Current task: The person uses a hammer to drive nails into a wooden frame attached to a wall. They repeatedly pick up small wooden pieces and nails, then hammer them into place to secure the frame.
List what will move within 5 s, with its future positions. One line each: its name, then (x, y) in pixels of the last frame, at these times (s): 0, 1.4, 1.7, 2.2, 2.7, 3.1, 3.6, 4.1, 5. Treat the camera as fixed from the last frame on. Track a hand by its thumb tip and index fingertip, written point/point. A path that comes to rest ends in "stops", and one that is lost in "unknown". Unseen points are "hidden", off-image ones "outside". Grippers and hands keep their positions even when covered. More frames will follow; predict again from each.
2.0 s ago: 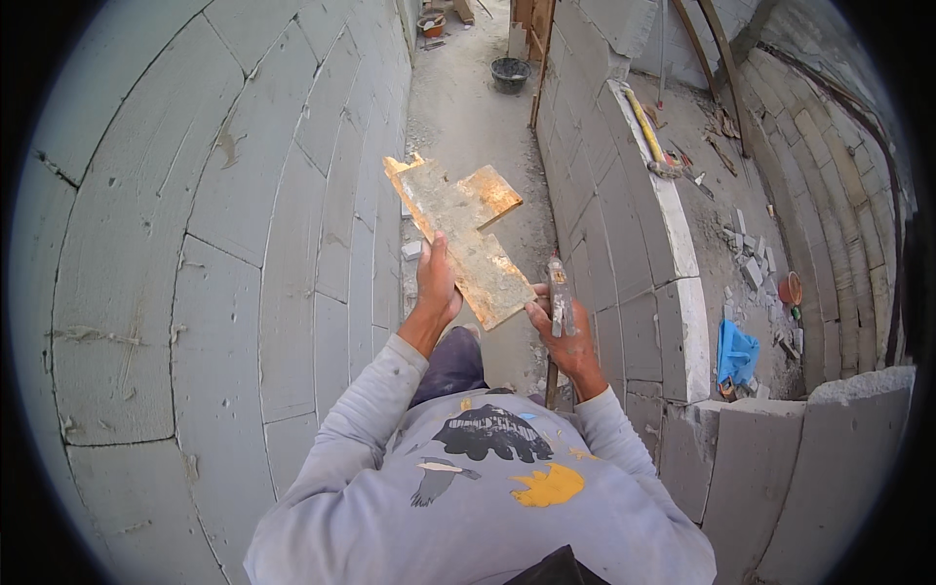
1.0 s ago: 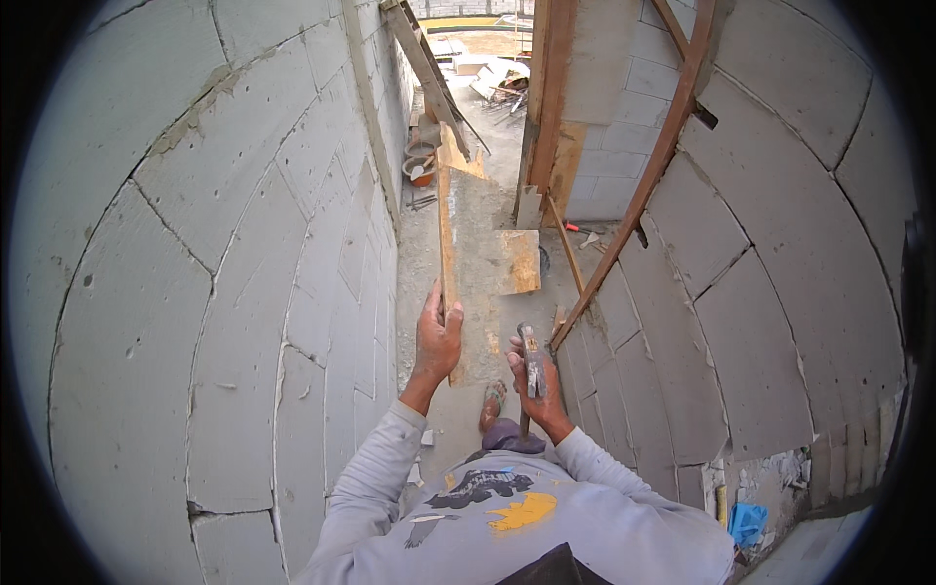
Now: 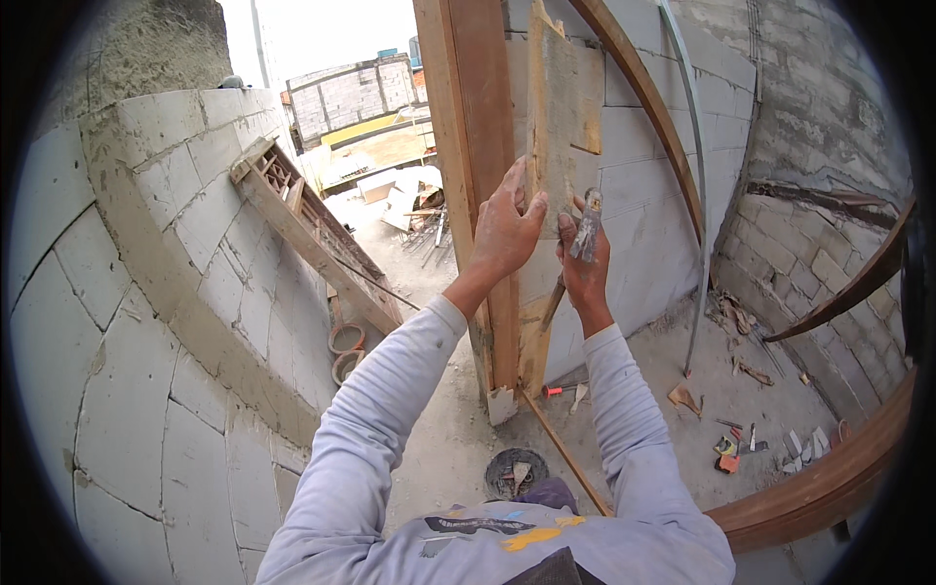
notched plywood piece: (556, 117) outside outside outside outside outside outside outside outside
claw hammer with wooden handle: (581, 246) (545, 50) (535, 44) (532, 41) (540, 40) (542, 41) (541, 42) (546, 40) (522, 24)
left hand: (542, 198)/(517, 161) (515, 77)/(521, 57) (498, 76)/(507, 64) (493, 58)/(497, 50) (490, 54)/(486, 47) (501, 28)/(492, 20) (506, 16)/(495, 8) (506, 17)/(494, 10) (518, 33)/(494, 27)
right hand: (565, 218)/(572, 202) (530, 40)/(529, 26) (524, 34)/(521, 21) (520, 40)/(520, 22) (528, 40)/(523, 22) (532, 41)/(526, 23) (532, 43)/(527, 23) (539, 39)/(533, 18) (520, 29)/(519, 21)

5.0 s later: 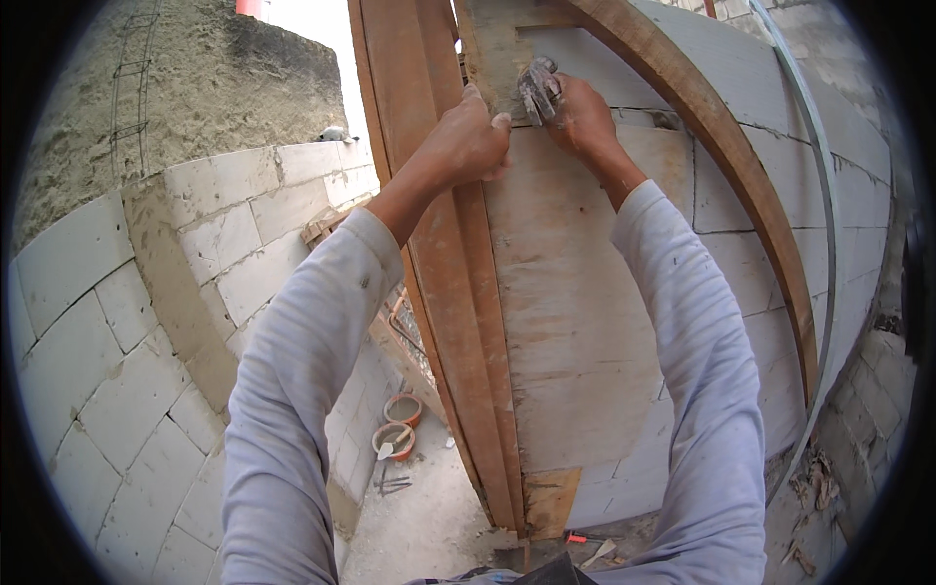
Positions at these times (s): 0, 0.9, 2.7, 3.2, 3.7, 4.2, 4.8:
notched plywood piece: (500, 41) (502, 39) (482, 440) (363, 514) (402, 542) (423, 567) (419, 568)
claw hammer with wooden handle: (547, 97) (536, 96) (563, 479) outside (404, 577) (418, 574) (414, 566)
left hand: (506, 117)/(482, 111) (511, 115)/(498, 105) (490, 337)/(522, 346) (340, 521)/(345, 520) (388, 560)/(386, 555) (406, 576)/(399, 561) unknown
right hand: (540, 106)/(544, 92) (534, 108)/(543, 98) (523, 440)/(537, 439) outside outside (414, 584)/(420, 582) (412, 576)/(416, 575)

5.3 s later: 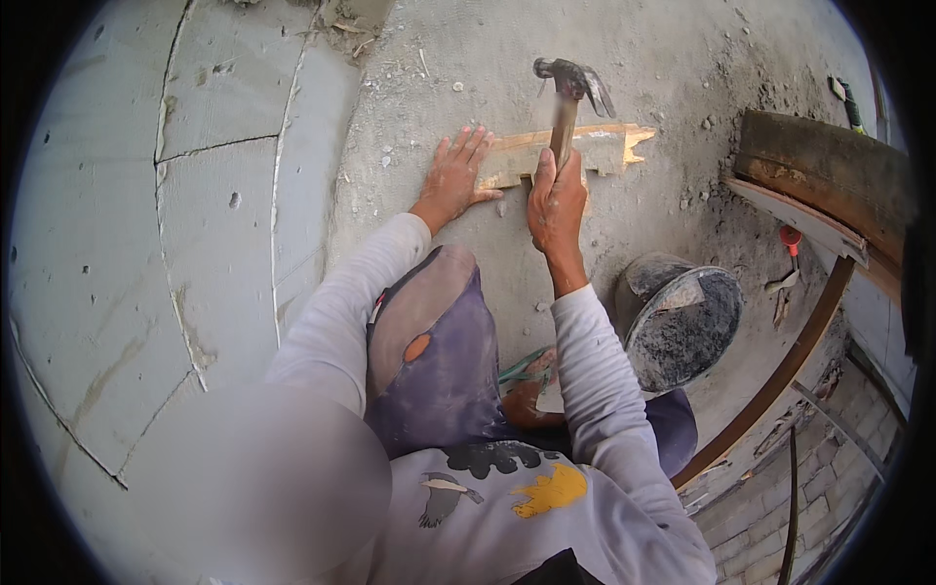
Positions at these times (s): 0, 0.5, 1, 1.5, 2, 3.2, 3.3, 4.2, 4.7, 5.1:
notched plywood piece: (541, 155) (551, 158) (559, 161) (550, 96) (554, 108) (552, 111) (555, 110) (816, 104) hidden hidden
claw hammer with wooden handle: (565, 124) (632, 147) (589, 153) (599, 170) (619, 164) (619, 161) (642, 134) (836, 242) hidden hidden
left hand: (500, 195)/(490, 135) (501, 197)/(489, 133) (510, 189)/(493, 136) (499, 138)/(519, 105) (521, 173)/(525, 117) (518, 168)/(519, 119) (516, 164)/(519, 117) (657, 267)/(693, 137) unknown
right hand: (545, 152)/(553, 157) (576, 159)/(578, 166) (571, 188)/(579, 184) (581, 211)/(590, 202) (580, 184)/(587, 179) (604, 191)/(602, 201) (614, 164)/(610, 171) (798, 219)/(782, 212) unknown

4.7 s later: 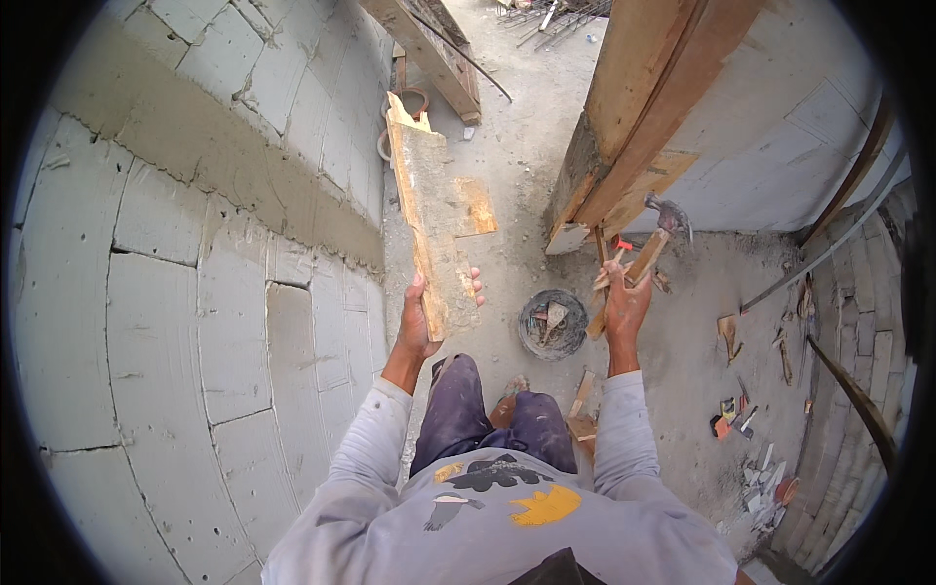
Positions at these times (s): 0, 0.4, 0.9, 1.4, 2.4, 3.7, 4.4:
notched plywood piece: (436, 219) (679, 115) (864, 133) hidden hidden hidden hidden
claw hammer with wooden handle: (651, 252) (786, 284) (873, 248) hidden hidden hidden hidden
left hand: (419, 274)/(454, 258) (599, 223)/(592, 155) (818, 173)/(821, 113) unknown
right hand: (613, 262)/(623, 264) (748, 277)/(750, 285) (839, 226)/(839, 230) unknown

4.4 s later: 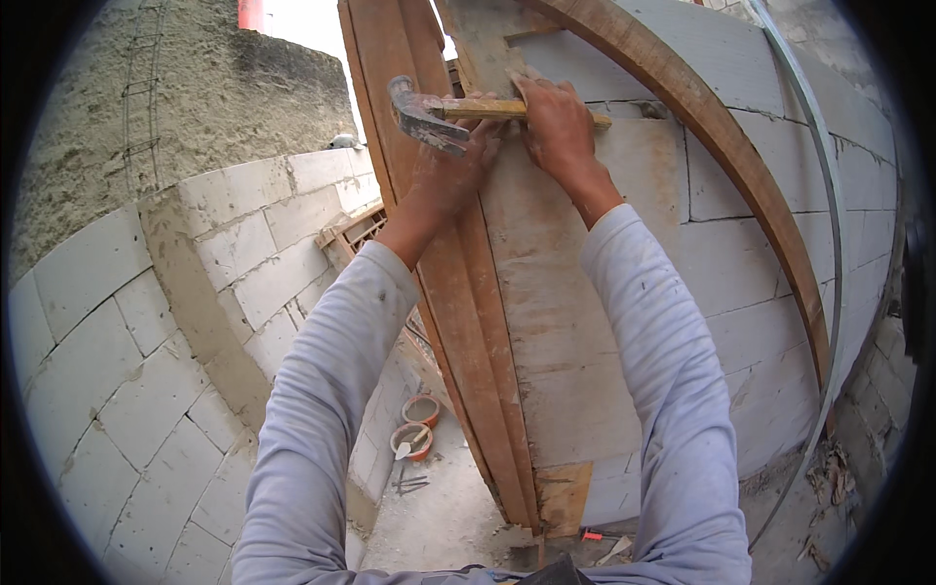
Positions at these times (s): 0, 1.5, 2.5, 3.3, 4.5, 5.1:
notched plywood piece: (486, 44) (491, 40) (490, 51) (489, 56) (478, 32) (501, 83)
claw hammer with wooden handle: (471, 110) (601, 148) (586, 162) (636, 286) (639, 478) (631, 502)
left hand: (494, 141)/(500, 115) (503, 96)/(512, 57) (511, 110)/(515, 80) (502, 130)/(520, 118) (502, 127)/(517, 103) (506, 121)/(521, 91)
right hand: (530, 117)/(515, 77) (582, 183)/(606, 185) (572, 194)/(597, 198) (607, 315)/(623, 319) (625, 491)/(626, 484) (614, 519)/(612, 519)

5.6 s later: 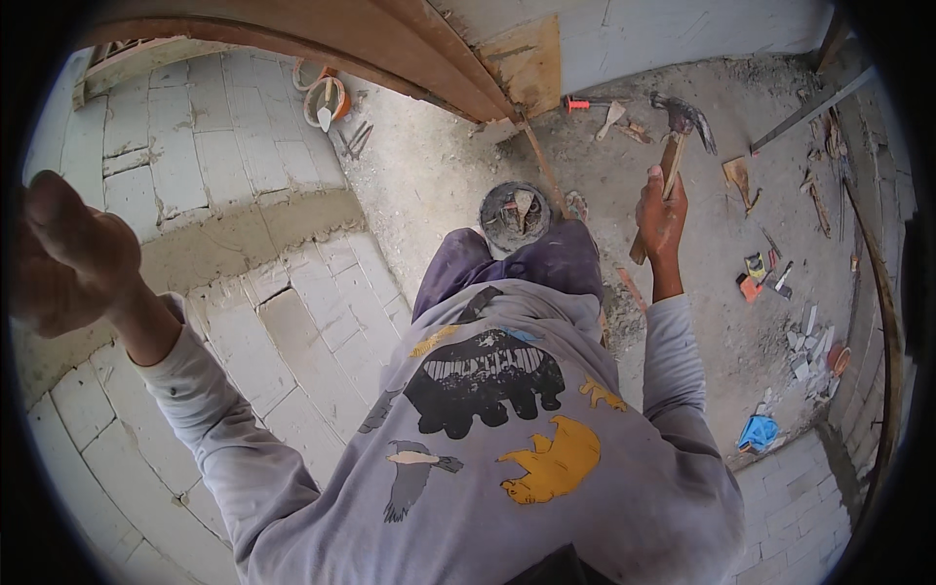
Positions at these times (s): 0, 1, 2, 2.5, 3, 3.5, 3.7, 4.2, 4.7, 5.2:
claw hammer with wooden handle: (671, 158) (518, 342) (520, 349) (521, 353) (522, 355) (522, 355) (521, 355) (520, 352) (525, 325) (550, 264)
left hand: (149, 153)/(125, 111) (497, 222)/(495, 224) (503, 213)/(502, 213) (507, 212)/(507, 209) (503, 212)/(512, 211) (498, 212)/(505, 213) (500, 213)/(509, 215) (499, 216)/(505, 214) (504, 223)/(507, 223) (465, 204)/(472, 192)
right hand: (651, 169)/(648, 181) (503, 345)/(499, 348) (505, 346)/(501, 356) (504, 352)/(500, 359) (506, 351)/(500, 363) (508, 349)/(500, 365) (507, 349)/(499, 365) (506, 347)/(499, 361) (508, 334)/(506, 337) (523, 276)/(543, 261)

